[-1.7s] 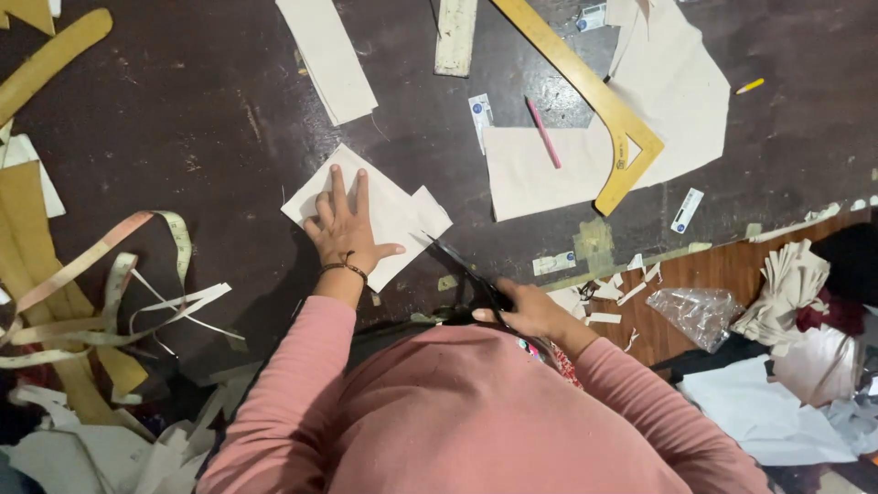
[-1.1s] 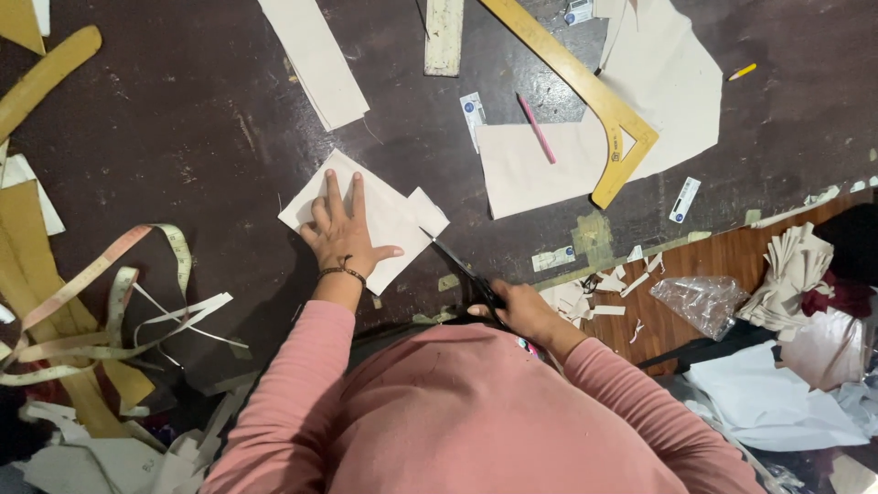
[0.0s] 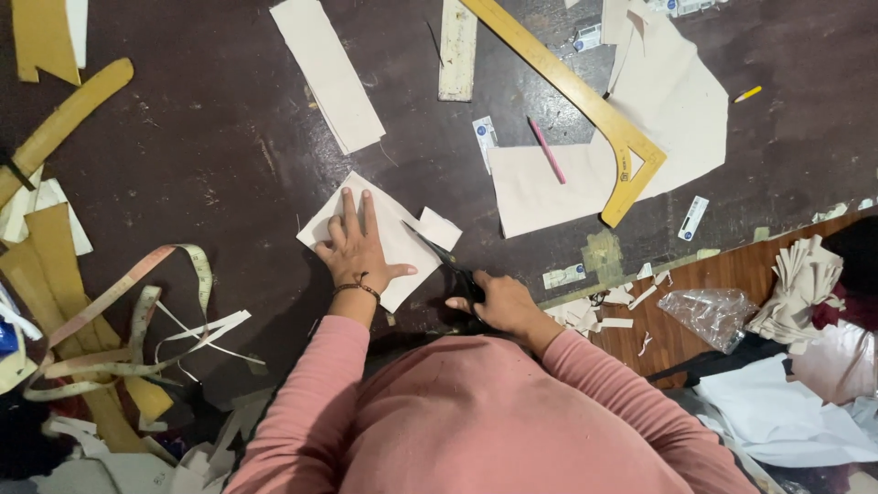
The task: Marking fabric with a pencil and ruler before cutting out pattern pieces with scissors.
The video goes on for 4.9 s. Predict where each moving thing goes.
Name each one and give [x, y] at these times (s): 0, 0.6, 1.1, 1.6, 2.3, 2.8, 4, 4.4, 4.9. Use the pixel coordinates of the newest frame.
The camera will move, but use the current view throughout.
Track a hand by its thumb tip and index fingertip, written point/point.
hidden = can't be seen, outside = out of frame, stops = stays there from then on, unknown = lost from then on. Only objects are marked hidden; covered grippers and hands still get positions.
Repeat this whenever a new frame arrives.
black tailor's scissors: [451, 265] [439, 253] [425, 240] [417, 232] [413, 214] [501, 308] [466, 280] [456, 272] [445, 264]
right hand: [449, 302]/[478, 296] [433, 291]/[462, 282] [445, 278]/[447, 261] [437, 267]/[439, 253] [430, 258]/[436, 241] [512, 342]/[529, 327] [484, 324]/[489, 307] [464, 314]/[481, 299] [444, 299]/[470, 293]

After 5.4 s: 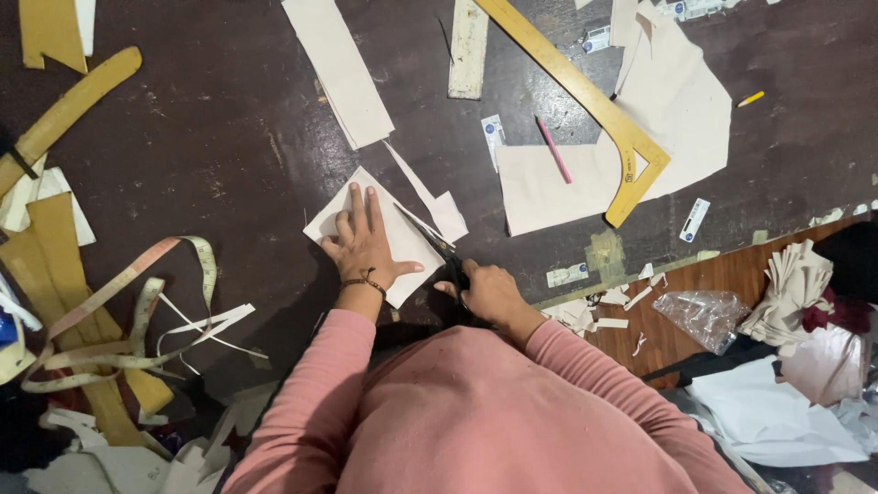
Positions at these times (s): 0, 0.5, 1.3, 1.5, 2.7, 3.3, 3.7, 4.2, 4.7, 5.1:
black tailor's scissors: [443, 248] [435, 238] [419, 226] [412, 220] [627, 257] [679, 156] [678, 164] stops
pink marking pencil: [553, 150] [553, 150] [553, 150] [553, 150] [553, 150] [553, 150] [531, 130] [457, 258] [429, 272] [402, 297]
measuring tape: [160, 247] [160, 247] [160, 247] [160, 247] [160, 247] [160, 247] [160, 247] [160, 247] [151, 253] [144, 259]
cream fabric offcut with tab: [446, 215] [446, 215] [446, 215] [446, 215] [606, 245] [656, 233] stops
thin cream fabric strip: [423, 225] [423, 225] [423, 225] [423, 225] [590, 242] hidden hidden hidden hidden hidden
left hand: [418, 269]/[372, 193] [418, 268]/[369, 192] [416, 262]/[368, 191] [401, 264]/[367, 193] [395, 207]/[395, 201] [374, 272]/[368, 273] [369, 270]/[364, 268] [188, 344]/[184, 340] [135, 341]/[128, 336] [129, 342]/[117, 340]
right hand: [457, 292]/[468, 281] [455, 285]/[459, 267] [441, 265]/[445, 249] [430, 258]/[435, 242] [621, 275]/[637, 270] [649, 190]/[681, 183] [539, 131]/[540, 122] [461, 243]/[458, 240] [438, 260]/[436, 259] [403, 285]/[401, 279]

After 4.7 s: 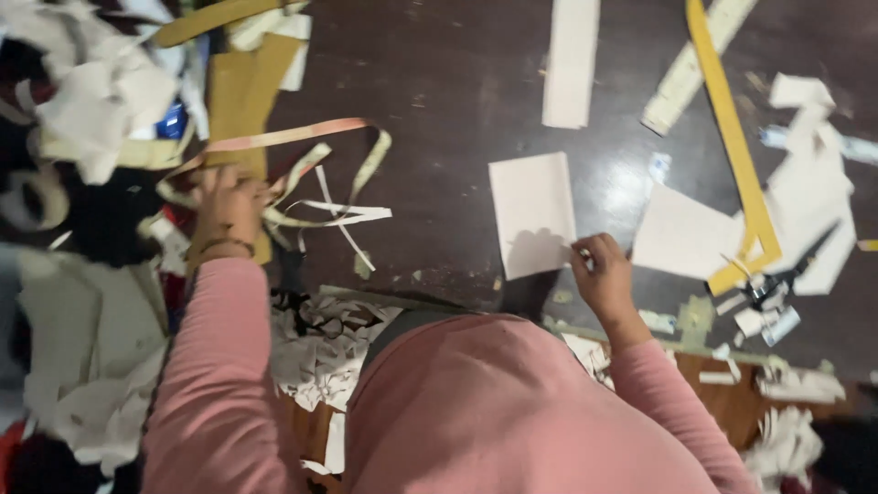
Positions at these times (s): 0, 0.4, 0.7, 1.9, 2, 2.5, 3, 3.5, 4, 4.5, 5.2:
pink marking pencil: [583, 252] [569, 258] [516, 243] [569, 263] [569, 264] [585, 260] [588, 261] [591, 260] [593, 261] [606, 310] [575, 304]
measuring tape: [316, 130] [336, 127] [344, 127] [339, 121] [340, 122] [339, 121] [337, 120] [341, 119] stops
left hand: [268, 196]/[265, 189] [297, 188]/[290, 180] [423, 228]/[422, 219] [484, 270]/[479, 264] [484, 271]/[479, 266] [482, 273]/[480, 269] [486, 274]/[478, 272] [489, 274]/[479, 271] [497, 277]/[515, 267] [494, 281]/[523, 263] [494, 282]/[522, 266]
right hand: [572, 252]/[575, 249] [548, 255]/[550, 249] [475, 240]/[477, 227] [543, 265]/[548, 263] [544, 266]/[549, 265] [562, 262]/[567, 261] [563, 263]/[570, 262] [566, 262]/[573, 263] [567, 260]/[574, 261] [591, 287]/[588, 273] [548, 288]/[550, 281]

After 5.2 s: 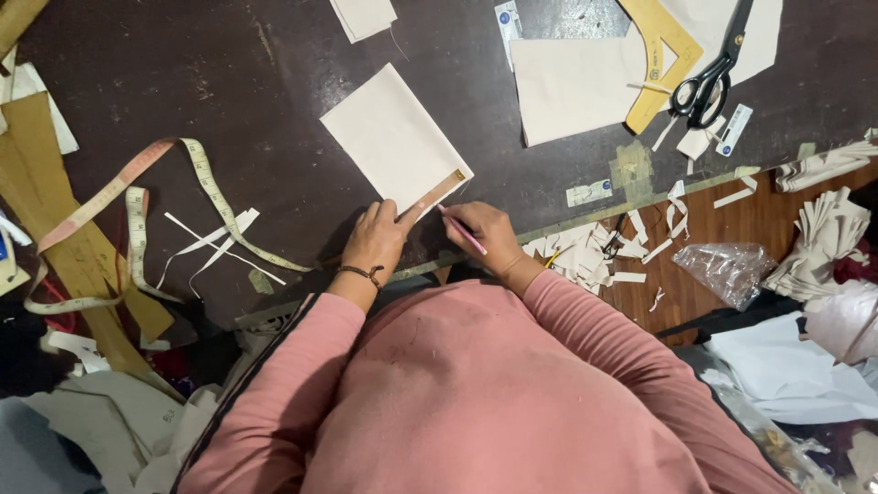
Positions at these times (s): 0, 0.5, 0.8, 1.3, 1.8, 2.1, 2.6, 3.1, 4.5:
pink marking pencil: [462, 231] [460, 228] [461, 227] [494, 200] [491, 204] [479, 199] [452, 160] [393, 83] [388, 64]
measuring tape: [147, 155] [144, 155] [143, 153] [142, 153] [142, 153] [142, 150] [127, 150] [130, 153] [115, 144]
left hand: [404, 235]/[420, 207] [405, 234]/[421, 204] [405, 236]/[421, 206] [406, 237]/[421, 206] [406, 237]/[422, 205] [406, 237]/[421, 206] [392, 216]/[391, 208] [319, 143]/[315, 141] [331, 137]/[342, 115]
right hand: [444, 221]/[443, 213] [443, 220]/[443, 211] [442, 218]/[442, 211] [474, 189]/[475, 182] [470, 190]/[472, 184] [467, 187]/[467, 174] [441, 170]/[436, 162] [393, 86]/[391, 78] [386, 83]/[392, 60]

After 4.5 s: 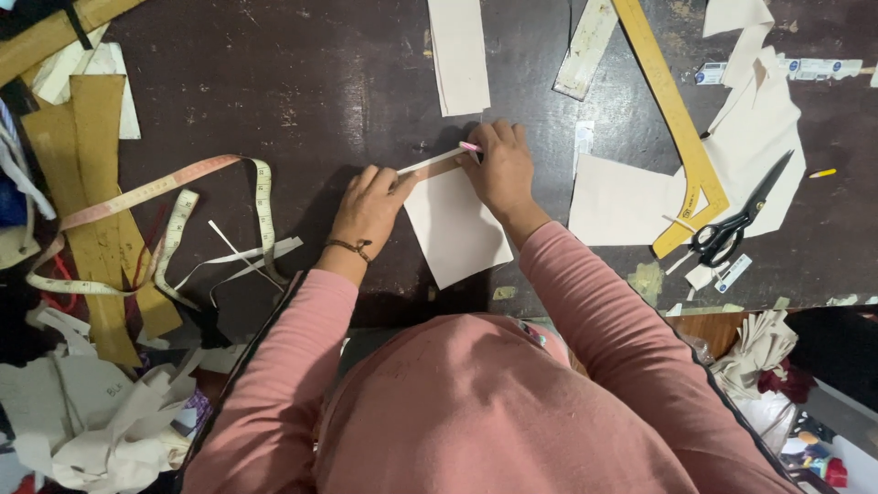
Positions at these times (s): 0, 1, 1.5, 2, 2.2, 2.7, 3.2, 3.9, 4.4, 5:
pink marking pencil: [471, 147] [460, 204] [457, 200] [495, 197] [494, 196] [500, 193] [692, 154] [680, 139] [679, 156] [473, 262]
yellow L-shaped ruler: [675, 117] [675, 117] [675, 117] [675, 117] [675, 117] [675, 117] [655, 110] [618, 95] [634, 95] [421, 179]
left hand: [398, 196]/[415, 181] [403, 198]/[419, 183] [402, 199]/[417, 185] [401, 198]/[420, 182] [399, 198]/[420, 181] [399, 198]/[421, 182] [308, 260]/[313, 230] [430, 267]/[435, 244] [427, 267]/[430, 243] [425, 258]/[433, 243]
right hand: [462, 160]/[475, 146] [446, 195]/[444, 189] [443, 196]/[444, 186] [482, 181]/[482, 174] [480, 182]/[479, 175] [486, 180]/[487, 175] [674, 156]/[701, 134] [660, 156]/[678, 139] [647, 162]/[681, 139] [470, 255]/[476, 240]

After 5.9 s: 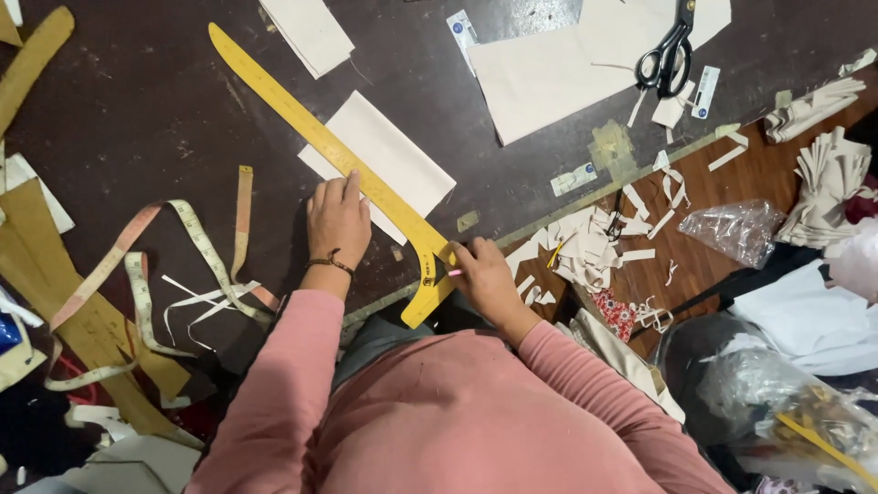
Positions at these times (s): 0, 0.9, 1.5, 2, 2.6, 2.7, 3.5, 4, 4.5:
pink marking pencil: [456, 273] [456, 267] [458, 264] [459, 262] [476, 256] [472, 242] [372, 166] [347, 146] [464, 241]
yellow L-shaped ruler: [368, 182] [368, 181] [369, 182] [367, 181] [365, 180] [365, 179] [347, 167] [346, 166] [357, 175]
left hand: [366, 201]/[355, 174] [372, 203]/[358, 175] [379, 204]/[357, 175] [381, 203]/[357, 174] [394, 213]/[358, 174] [395, 213]/[358, 174] [389, 217]/[356, 176] [390, 219]/[358, 188] [393, 212]/[356, 170]
right hand: [450, 273]/[452, 246] [454, 271]/[453, 248] [454, 270]/[454, 246] [452, 271]/[453, 245] [469, 245]/[463, 238] [477, 237]/[472, 231] [379, 179]/[375, 175] [356, 160]/[346, 148] [466, 259]/[469, 255]

